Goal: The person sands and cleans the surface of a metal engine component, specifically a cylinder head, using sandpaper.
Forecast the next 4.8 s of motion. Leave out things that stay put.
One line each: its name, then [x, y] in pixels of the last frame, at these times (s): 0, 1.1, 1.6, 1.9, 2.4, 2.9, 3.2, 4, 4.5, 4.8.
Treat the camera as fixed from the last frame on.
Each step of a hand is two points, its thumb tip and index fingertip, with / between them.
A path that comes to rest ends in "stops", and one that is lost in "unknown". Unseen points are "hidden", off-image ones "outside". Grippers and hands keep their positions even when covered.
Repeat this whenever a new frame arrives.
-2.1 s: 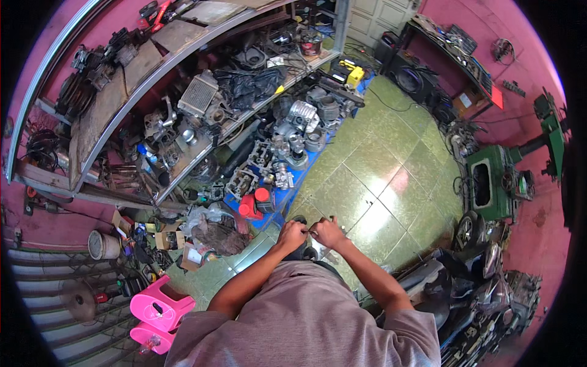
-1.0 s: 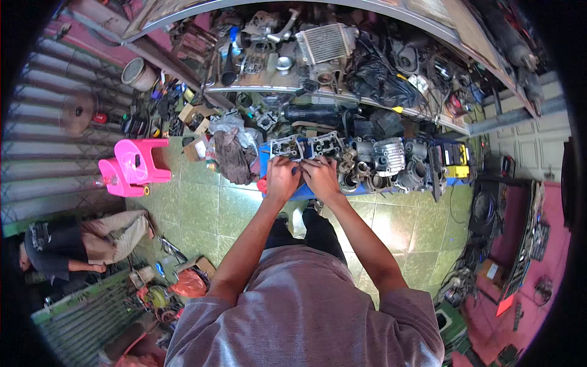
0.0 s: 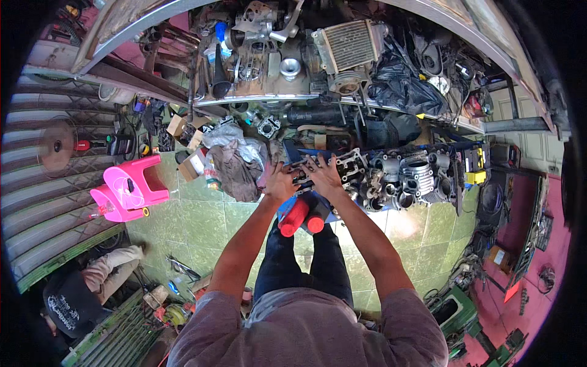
aluminium cylinder head: [301, 173] [296, 163] [290, 132] [300, 75] outside outside outside outside stops
left hand: [299, 187]/[300, 172] [289, 178]/[290, 155] [277, 157]/[278, 122] [274, 120]/[286, 65] unknown
right hand: [314, 184]/[304, 164] [309, 173]/[302, 152] [311, 151]/[298, 118] [336, 120]/[321, 62] unknown

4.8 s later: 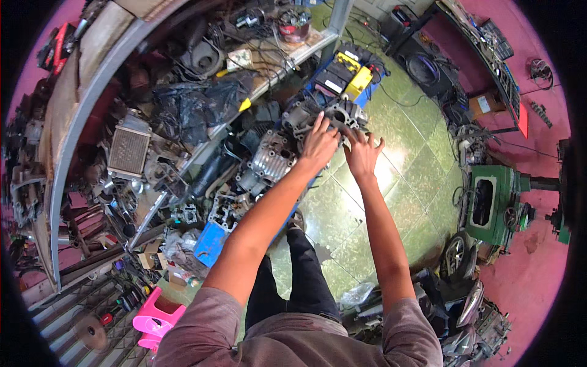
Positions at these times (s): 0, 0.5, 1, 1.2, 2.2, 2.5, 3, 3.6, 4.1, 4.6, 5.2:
aluminium cylinder head: [28, 191] [28, 191] [28, 191] [28, 191] [28, 191] [28, 191] [35, 165] [36, 172] [37, 175] stops
long dark-handled wire brush: [341, 127] [350, 127] [340, 123] [313, 125] [73, 168] [27, 194] [17, 196] [23, 211] [28, 212] [27, 216] [44, 229]
left hand: [335, 139]/[334, 134] [345, 134]/[347, 129] [335, 127]/[339, 122] [311, 135]/[314, 128] [91, 192]/[85, 175] [34, 206]/[23, 202] [40, 185]/[26, 178] [42, 191]/[26, 188] [46, 193]/[30, 194] [50, 195]/[32, 195] [53, 198]/[35, 198]
right hand: [347, 146]/[347, 128] [354, 139]/[355, 135] [346, 133]/[350, 126] [314, 138]/[318, 126] [121, 189]/[107, 151] [59, 209]/[41, 185] [40, 208]/[21, 193] [50, 221]/[28, 209] [57, 219]/[33, 214] [55, 224]/[32, 215] [77, 235]/[52, 229]

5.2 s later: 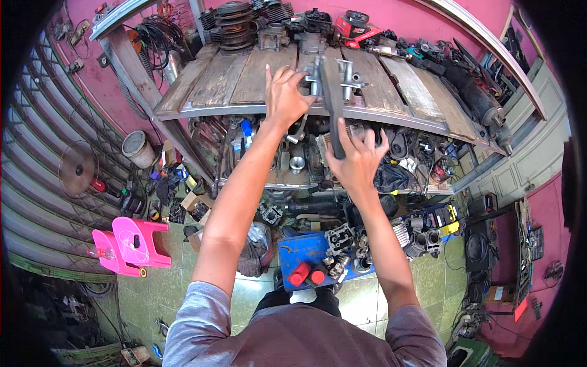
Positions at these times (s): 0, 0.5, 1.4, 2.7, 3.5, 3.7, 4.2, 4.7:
long dark-handled wire brush: [334, 107] [336, 114] [338, 105] [330, 113] [347, 94] [342, 113] [343, 98] [352, 88]
left hand: [314, 98]/[306, 74] [314, 100]/[307, 76] [318, 100]/[311, 76] [310, 101]/[303, 79] [324, 99]/[309, 74] [322, 98]/[308, 74] [323, 98]/[310, 73] [327, 98]/[313, 73]
right hand: [332, 145]/[337, 118] [335, 154]/[340, 127] [337, 146]/[341, 119] [328, 153]/[335, 127] [338, 133]/[349, 107] [335, 152]/[346, 124] [337, 138]/[346, 110] [343, 125]/[355, 98]

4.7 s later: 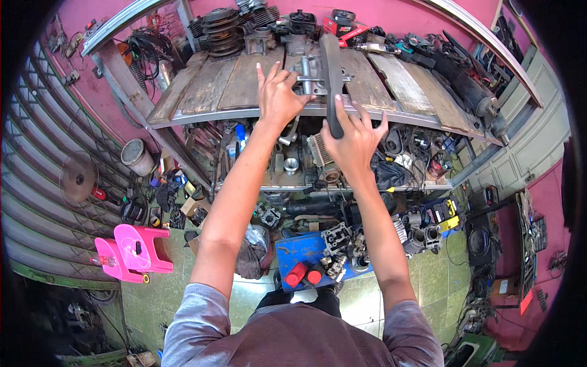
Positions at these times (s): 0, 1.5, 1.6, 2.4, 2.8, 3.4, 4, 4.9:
long dark-handled wire brush: [333, 85] [331, 113] [334, 113] [326, 103] [317, 103] [349, 100] [339, 105] [335, 94]
left hand: [311, 97]/[296, 74] [308, 97]/[293, 74] [309, 97]/[294, 74] [308, 97]/[294, 74] [302, 96]/[293, 74] [307, 95]/[294, 74] [316, 81]/[300, 56] [314, 52]/[310, 49]
right hand: [327, 123]/[336, 95] [331, 144]/[338, 117] [333, 146]/[341, 119] [320, 142]/[329, 114] [319, 144]/[325, 118] [339, 137]/[351, 111] [333, 142]/[342, 115] [329, 130]/[337, 103]

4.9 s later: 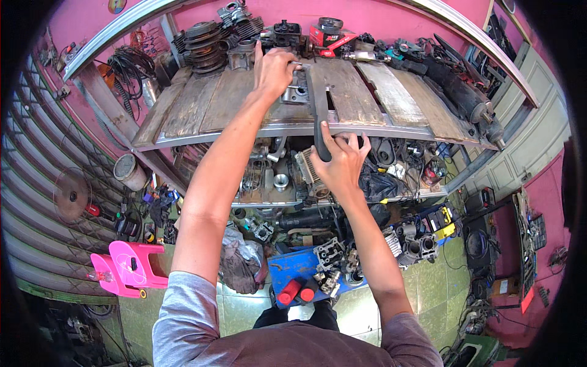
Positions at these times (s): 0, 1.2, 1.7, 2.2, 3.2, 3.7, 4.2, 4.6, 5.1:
long dark-handled wire brush: [320, 112] [315, 100] [315, 111] [308, 132] [294, 114] [272, 100] [264, 88] [282, 93] [293, 115]
left hand: [298, 67]/[293, 63] [287, 102]/[270, 91] [289, 108]/[270, 95] [280, 121]/[272, 106] [284, 122]/[275, 105] [285, 115]/[276, 97] [290, 117]/[283, 105] [287, 117]/[280, 103] [279, 117]/[272, 100]
right hand: [314, 150]/[322, 122] [312, 138]/[319, 111] [313, 154]/[319, 125] [309, 173]/[313, 145] [296, 156]/[301, 125] [280, 141]/[283, 111] [268, 123]/[271, 96] [284, 134]/[290, 106] [295, 160]/[297, 129]

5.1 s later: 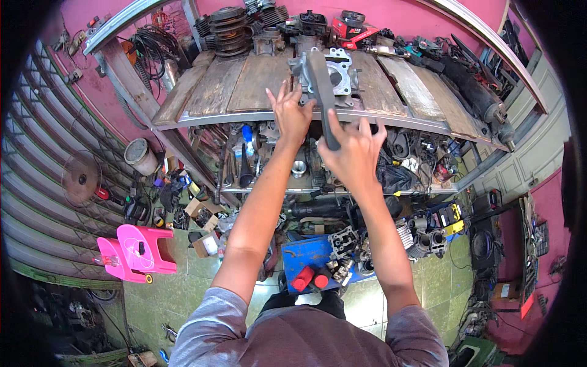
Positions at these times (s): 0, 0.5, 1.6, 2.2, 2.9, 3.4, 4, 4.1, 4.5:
long dark-handled wire brush: [325, 99] [329, 116] [324, 74] [332, 108] [344, 87] [353, 96] [366, 121] [369, 102] [352, 89]
right hand: [324, 143]/[329, 112] [331, 159]/[335, 129] [329, 117]/[334, 88] [334, 149]/[339, 120] [339, 132]/[345, 104] [348, 140]/[355, 112] [356, 158]/[368, 131] [357, 143]/[370, 118] [342, 131]/[353, 103]

